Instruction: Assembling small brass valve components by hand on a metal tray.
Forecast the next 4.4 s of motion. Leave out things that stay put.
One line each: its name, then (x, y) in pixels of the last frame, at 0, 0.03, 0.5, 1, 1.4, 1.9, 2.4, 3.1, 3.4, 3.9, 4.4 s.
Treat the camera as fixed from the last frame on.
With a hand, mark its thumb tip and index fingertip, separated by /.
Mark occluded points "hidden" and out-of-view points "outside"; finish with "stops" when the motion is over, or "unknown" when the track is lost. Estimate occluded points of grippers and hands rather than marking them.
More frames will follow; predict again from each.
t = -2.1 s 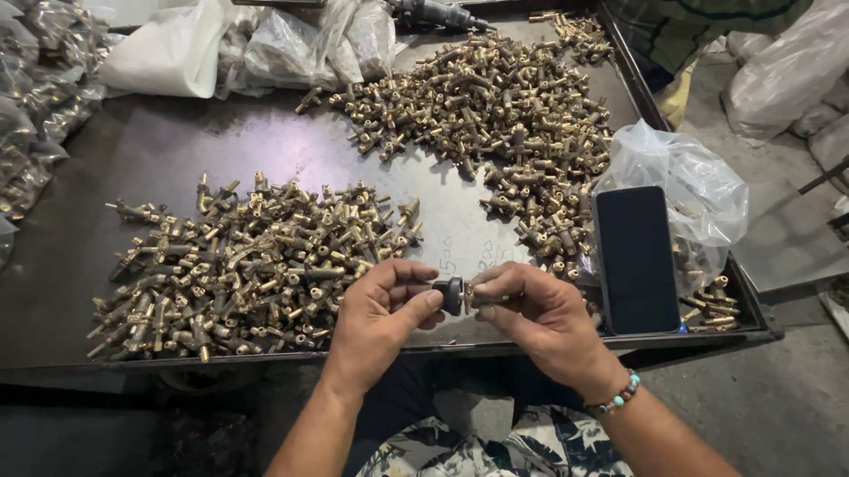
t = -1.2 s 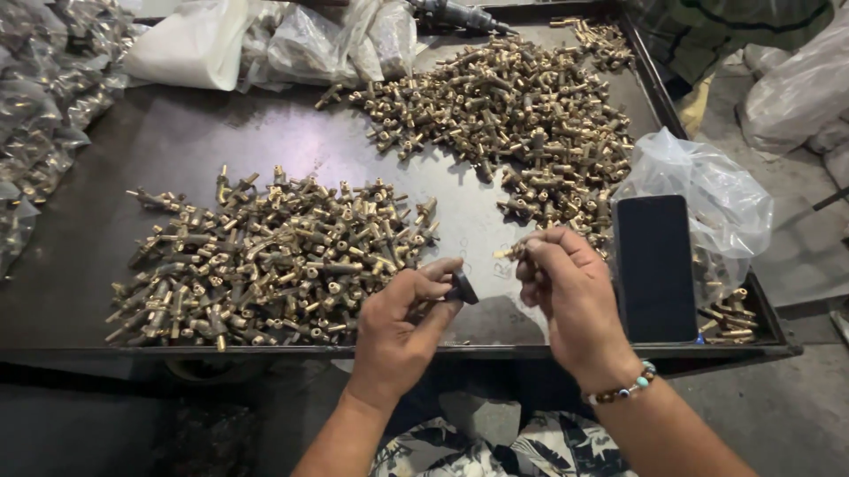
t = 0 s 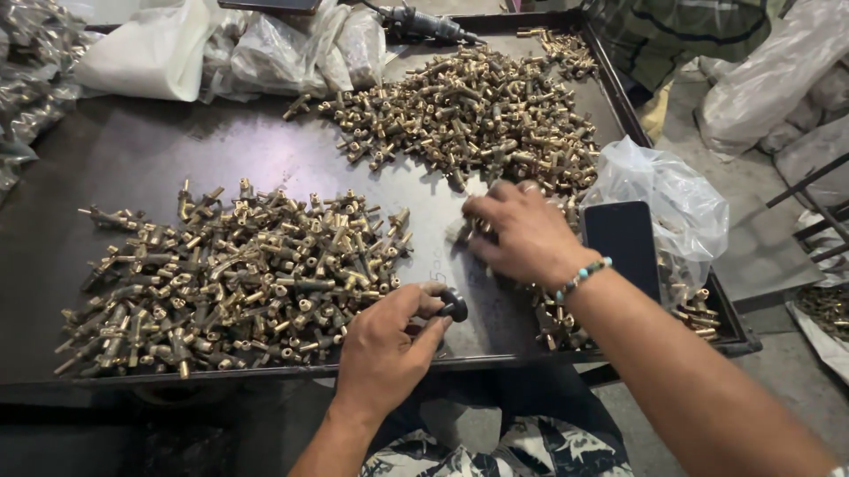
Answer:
black round gauge tool: (452, 306) (451, 305) (431, 292) (429, 291) (437, 297) (440, 300) (443, 301) (465, 315) (458, 315) (482, 331) (433, 320)
handful of brass valve stems: (480, 233) (478, 239) (499, 282) (504, 295) (548, 293) stops
brass valve stem: hidden hidden hidden hidden hidden (474, 291) (473, 304) (486, 314) (486, 314) (505, 325) hidden
left hand: (445, 320)/(434, 300) (444, 320)/(433, 302) (425, 309)/(415, 299) (425, 308)/(415, 299) (426, 315)/(419, 302) (430, 317)/(424, 302) (429, 316)/(425, 300) (450, 332)/(450, 314) (441, 318)/(442, 309) (466, 344)/(462, 331) (424, 333)/(418, 315)
right hand: (472, 246)/(472, 210) (471, 253)/(469, 218) (478, 325)/(465, 304) (455, 299)/(452, 275) (479, 263)/(483, 261) (492, 284)/(482, 286) (495, 302)/(478, 299) (509, 311)/(491, 308) (501, 327)/(486, 310) (515, 302)/(510, 330) (454, 314)/(457, 284)

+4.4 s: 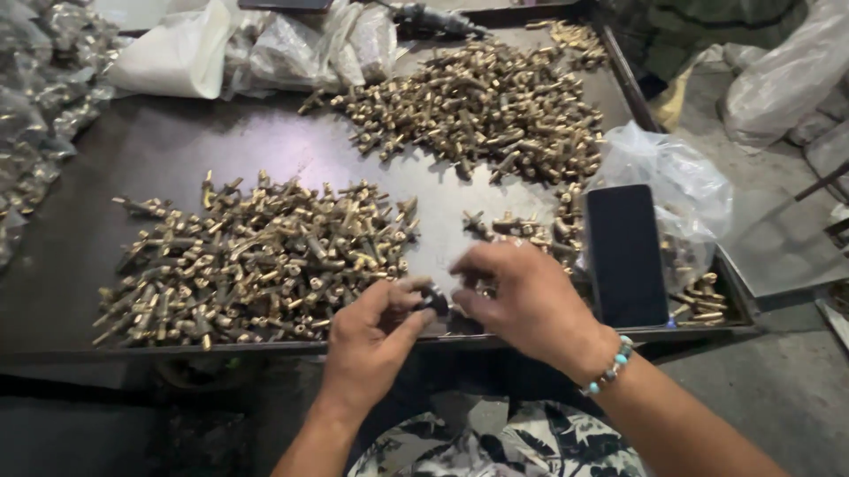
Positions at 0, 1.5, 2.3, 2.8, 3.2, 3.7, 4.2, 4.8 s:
black round gauge tool: (434, 301) (456, 304) (464, 308) (425, 299) (446, 306) (446, 299) (465, 280) (465, 287)
brass valve stem: hidden (476, 304) (485, 302) (502, 259) hidden hidden hidden hidden
brass valve stem: (475, 223) (475, 223) (475, 223) (475, 223) (478, 223) (500, 195) (494, 275) (490, 284)
left hand: (425, 313)/(420, 296) (441, 311)/(439, 297) (449, 324)/(445, 306) (418, 317)/(410, 307) (436, 320)/(426, 309) (435, 314)/(429, 304) (453, 295)/(450, 283) (456, 303)/(453, 288)
right hand: (452, 293)/(455, 265) (491, 305)/(477, 298) (488, 287)/(494, 320) (498, 253)/(492, 277) (470, 227)/(489, 212) (499, 208)/(506, 202) (513, 266)/(500, 279) (509, 273)/(501, 294)

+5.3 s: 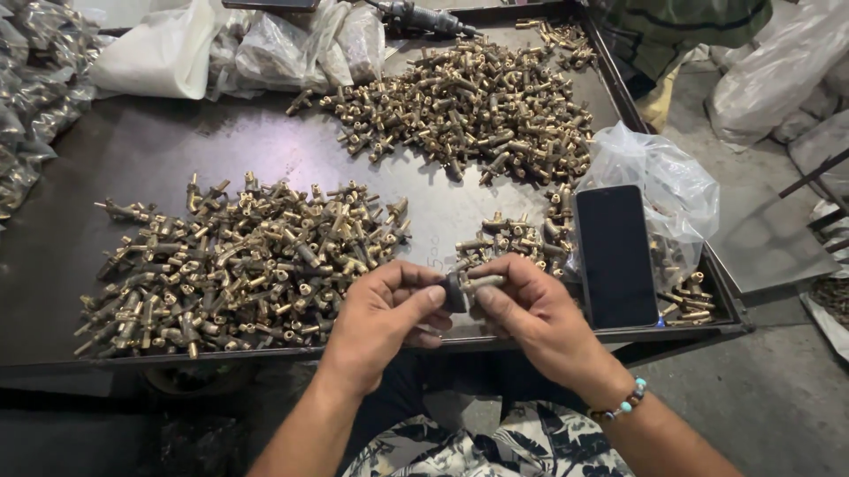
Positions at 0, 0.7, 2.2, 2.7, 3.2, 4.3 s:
black round gauge tool: (452, 293) (454, 302) (441, 282) (452, 296) (452, 297) (433, 290)
brass valve stem: (478, 285) (494, 273) hidden hidden hidden hidden
brass valve stem: hidden hidden (472, 275) (473, 295) (472, 294) hidden
left hand: (436, 292)/(439, 282) (445, 321)/(435, 311) (432, 300)/(427, 287) (434, 303)/(431, 284) (440, 311)/(433, 295) (425, 308)/(416, 286)
right hand: (486, 293)/(474, 284) (511, 265)/(508, 289) (494, 268)/(480, 280) (487, 293)/(472, 291) (481, 284)/(478, 306) (451, 272)/(476, 262)

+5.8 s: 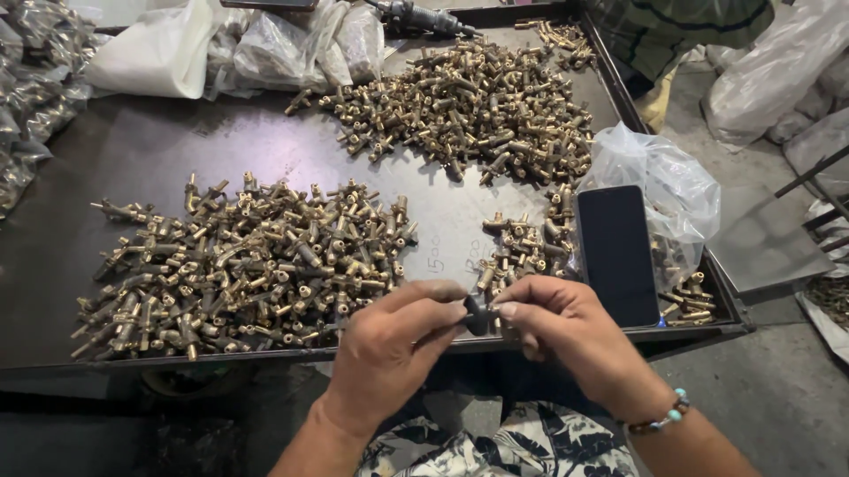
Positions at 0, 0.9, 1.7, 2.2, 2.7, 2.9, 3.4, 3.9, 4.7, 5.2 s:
black round gauge tool: (475, 314) (439, 296) (447, 295) (463, 303) (457, 305) (459, 306) (456, 300) (434, 305) (437, 292) (450, 295)
brass valve stem: (496, 311) (424, 252) stops
brass valve stem: hidden hidden (474, 288) (482, 299) (477, 304) (481, 304) (485, 281) hidden hidden hidden
left hand: (463, 326)/(459, 308) (430, 309)/(419, 300) (435, 310)/(433, 299) (448, 319)/(449, 300) (442, 315)/(441, 307) (447, 321)/(443, 306) (443, 317)/(436, 301) (424, 321)/(419, 298) (425, 310)/(421, 297) (439, 310)/(436, 294)
right hand: (507, 311)/(497, 310) (491, 279)/(471, 268) (488, 275)/(477, 289) (489, 289)/(480, 304) (486, 299)/(472, 298) (488, 286)/(488, 315) (488, 270)/(497, 306) (468, 264)/(445, 232) (498, 283)/(486, 268) (496, 294)/(481, 290)

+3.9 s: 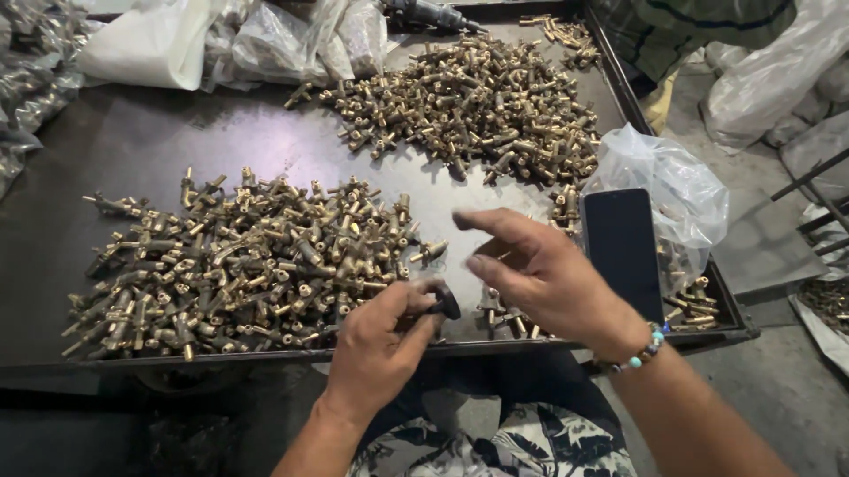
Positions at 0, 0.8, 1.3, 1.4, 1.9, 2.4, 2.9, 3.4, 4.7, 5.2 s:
black round gauge tool: (446, 302) (449, 289) (463, 293) (463, 298) (469, 307) (462, 301) (446, 304) (437, 285) (473, 303) (463, 300)
brass valve stem: hidden (489, 277) (489, 292) (488, 297) (490, 304) (515, 284) hidden hidden hidden hidden
brass valve stem: hidden (506, 224) (506, 224) (506, 224) (506, 224) (506, 224) (500, 224) (495, 225) (496, 304) (513, 237)
left hand: (435, 318)/(430, 295) (436, 307)/(433, 294) (451, 308)/(449, 291) (453, 313)/(450, 295) (453, 317)/(452, 304) (452, 319)/(447, 305) (438, 320)/(430, 301) (428, 304)/(420, 294) (458, 318)/(457, 302) (453, 321)/(444, 305)
right hand: (482, 261)/(460, 228) (510, 281)/(498, 266) (508, 292)/(492, 287) (505, 300)/(490, 292) (496, 315)/(487, 306) (524, 275)/(517, 296) (492, 217)/(495, 197) (502, 221)/(519, 222) (506, 299)/(501, 312) (523, 239)/(510, 251)

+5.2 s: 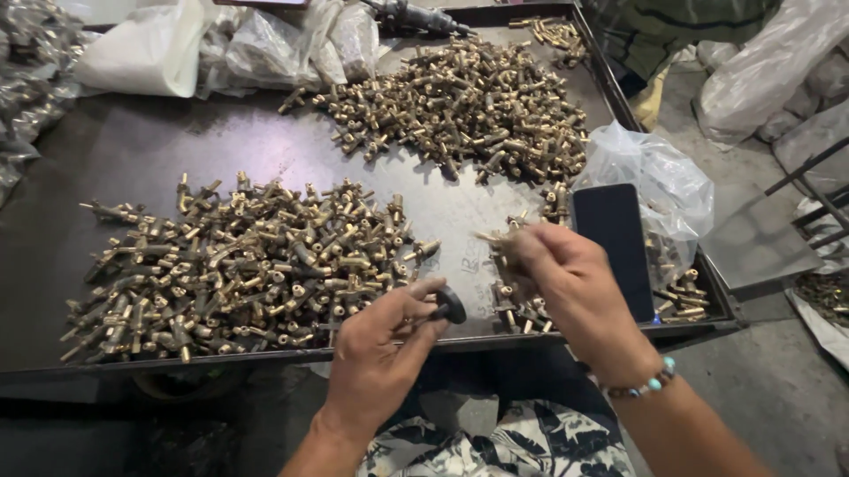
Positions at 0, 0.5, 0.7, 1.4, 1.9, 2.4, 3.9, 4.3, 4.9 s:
black round gauge tool: (450, 305) (446, 306) (452, 311) (441, 295) (437, 287) (451, 303) (449, 309) (443, 308) (442, 297)
brass valve stem: hidden hidden hidden (478, 274) (470, 291) (472, 302) (421, 237) hidden hidden
left hand: (440, 326)/(431, 310) (438, 324)/(428, 312) (441, 328)/(431, 314) (430, 311)/(424, 300) (427, 303)/(423, 289) (435, 316)/(434, 298) (436, 330)/(424, 321) (433, 326)/(421, 317) (430, 314)/(425, 299)
right hand: (506, 243)/(494, 255) (497, 230)/(494, 219) (472, 243)/(484, 238) (479, 270)/(477, 257) (485, 297)/(477, 282) (483, 312)/(478, 296) (470, 252)/(456, 221) (511, 285)/(482, 268) (503, 270)/(495, 261)

